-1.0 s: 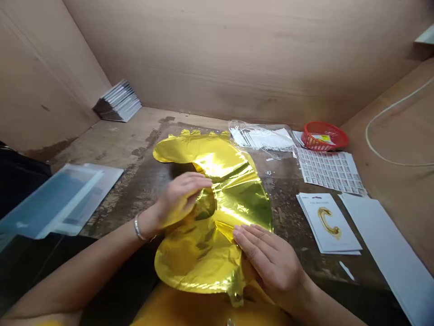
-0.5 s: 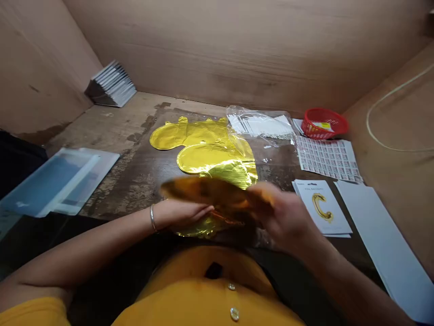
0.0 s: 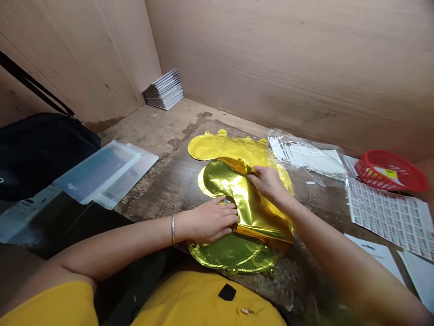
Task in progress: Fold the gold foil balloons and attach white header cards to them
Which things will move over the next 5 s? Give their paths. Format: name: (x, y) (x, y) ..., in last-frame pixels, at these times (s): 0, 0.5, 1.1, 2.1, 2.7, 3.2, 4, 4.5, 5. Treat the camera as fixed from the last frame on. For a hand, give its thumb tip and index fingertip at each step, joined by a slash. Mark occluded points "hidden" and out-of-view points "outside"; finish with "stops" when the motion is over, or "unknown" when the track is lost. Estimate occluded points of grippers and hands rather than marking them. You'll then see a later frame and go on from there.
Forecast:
gold foil letter C balloon: (250, 201) (244, 200) (236, 186) (245, 194) (241, 193) (236, 187) (241, 187) (259, 210) (247, 212)
left hand: (232, 232)/(238, 226) (222, 209)/(226, 193) (213, 196)/(213, 180) (242, 261)/(247, 230) (242, 266)/(247, 231) (204, 163)/(200, 157) (215, 158)/(212, 160) (250, 251)/(250, 255) (237, 272)/(243, 251)
right hand: (249, 175)/(249, 179) (244, 177)/(244, 176) (240, 212)/(236, 196) (256, 261)/(259, 225) (265, 238)/(260, 212) (245, 224)/(236, 207) (248, 225)/(239, 205) (309, 255)/(328, 232) (270, 244)/(256, 236)

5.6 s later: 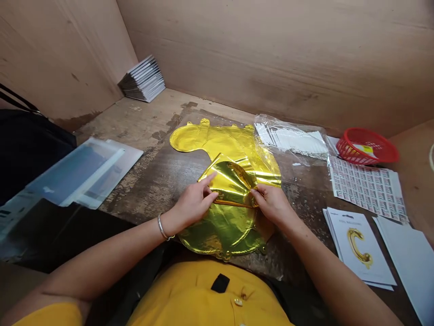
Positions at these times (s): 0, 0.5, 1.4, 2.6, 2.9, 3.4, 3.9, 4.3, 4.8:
gold foil letter C balloon: (231, 183) (232, 183) (231, 183) (236, 194) (235, 192) (236, 192) (237, 191) (244, 221) (241, 227)
left hand: (216, 195)/(216, 177) (224, 198)/(231, 186) (220, 193)/(228, 182) (217, 204)/(216, 206) (217, 197)/(216, 196) (217, 204)/(227, 201) (217, 206)/(228, 201) (248, 247)/(245, 235) (226, 232)/(239, 225)
right hand: (252, 190)/(256, 201) (252, 189)/(252, 190) (237, 206)/(235, 184) (245, 213)/(242, 215) (244, 201)/(248, 211) (244, 199)/(249, 206) (239, 210)/(234, 208) (258, 231)/(246, 227) (263, 236)/(251, 226)

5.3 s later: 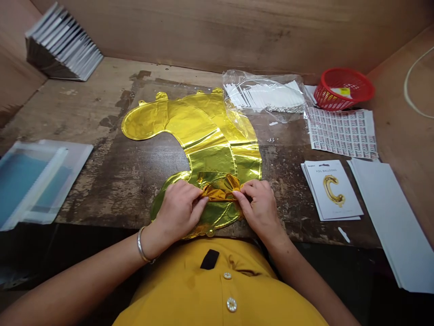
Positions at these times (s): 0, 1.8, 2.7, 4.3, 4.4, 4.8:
gold foil letter C balloon: (220, 188) (424, 209) (208, 182) hidden hidden hidden
white header card with gold C: (333, 189) (359, 195) (196, 168) (219, 179) (205, 184) (178, 177)
left hand: (205, 197)/(199, 201) (325, 189)/(323, 181) (176, 162)/(185, 161) (200, 176)/(200, 162) (190, 177)/(199, 160) (183, 180)/(185, 172)
right hand: (236, 191)/(239, 199) (400, 216)/(400, 211) (217, 182)/(219, 185) (239, 189)/(229, 168) (231, 188)/(220, 171) (223, 179)/(222, 158)

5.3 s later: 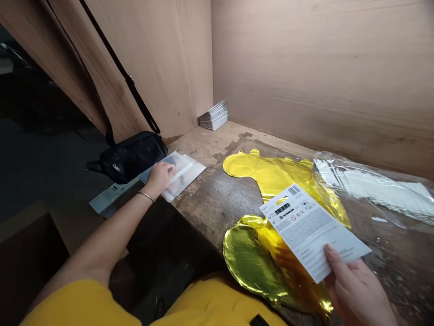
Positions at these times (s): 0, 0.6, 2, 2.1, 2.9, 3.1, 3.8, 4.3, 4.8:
white header card with gold C: (313, 232) (304, 232) (318, 274) (316, 273) (315, 245) (311, 251) (296, 235) (303, 244) (303, 240)
clear plastic sleeve: (170, 170) (170, 170) (265, 216) (263, 215) (293, 204) (289, 206) (303, 233) (305, 247) (302, 244)
left hand: (177, 168)/(177, 167) (167, 163)/(167, 164) (274, 239)/(289, 227) (273, 242)/(289, 232) (296, 222)/(287, 214) (299, 234)/(294, 227) (310, 255)/(304, 245) (309, 262)/(307, 249) (312, 279)/(307, 269)
right hand: (324, 241)/(319, 238) (317, 242)/(307, 239) (345, 287)/(327, 281) (341, 284)/(323, 278) (339, 277)/(320, 260) (332, 286)/(320, 289) (320, 269)/(312, 284) (351, 295)/(330, 266) (325, 268)/(328, 245)

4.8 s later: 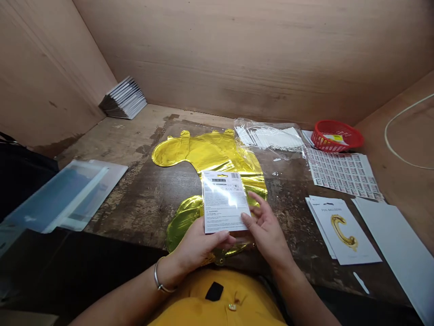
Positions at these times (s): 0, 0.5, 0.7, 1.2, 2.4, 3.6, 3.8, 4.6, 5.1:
white header card with gold C: (226, 201) (225, 204) (227, 200) (226, 197) (223, 190) (221, 191) stops
clear plastic sleeve: (226, 205) (225, 207) (227, 204) (226, 199) (223, 192) (220, 195) stops
thin white straw: hidden hidden hidden hidden (266, 219) (237, 213) (235, 212) hidden hidden
left hand: (230, 231)/(233, 222) (232, 235)/(235, 221) (234, 234)/(237, 223) (229, 225)/(230, 200) (234, 211)/(228, 201) (228, 218)/(230, 185) (229, 218)/(232, 185) (199, 227)/(211, 221) (197, 228)/(211, 222)
right hand: (241, 215)/(245, 195) (237, 225)/(232, 212) (239, 222)/(240, 197) (249, 200)/(243, 192) (291, 239)/(290, 239) (245, 209)/(247, 216) (242, 208)/(239, 208) (215, 228)/(208, 226) (216, 237)/(210, 241)

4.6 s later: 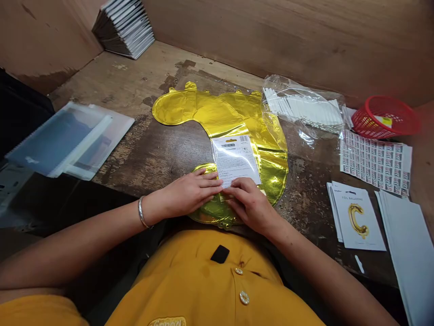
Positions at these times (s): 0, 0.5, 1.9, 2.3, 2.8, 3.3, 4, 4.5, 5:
white header card with gold C: (236, 161) (235, 162) (252, 168) (248, 167) (246, 161) (255, 155) outside outside outside
clear plastic sleeve: (236, 165) (235, 166) (251, 170) (248, 167) (246, 161) (255, 155) outside outside outside
gold foil letter C balloon: (224, 125) (224, 125) (224, 125) (224, 125) (224, 125) (224, 125) (232, 147) (232, 148) (234, 152)
left hand: (212, 195)/(226, 191) (210, 195)/(225, 192) (233, 195)/(231, 194) (228, 188)/(225, 191) (229, 176)/(224, 146) (239, 152)/(240, 145) outside outside (209, 185)/(211, 187)
right hand: (229, 198)/(223, 195) (231, 207)/(224, 210) (291, 263)/(294, 273) (249, 189)/(250, 190) (254, 181)/(257, 176) (259, 177)/(253, 171) (222, 178)/(213, 170) (221, 178)/(213, 168) (270, 176)/(262, 176)

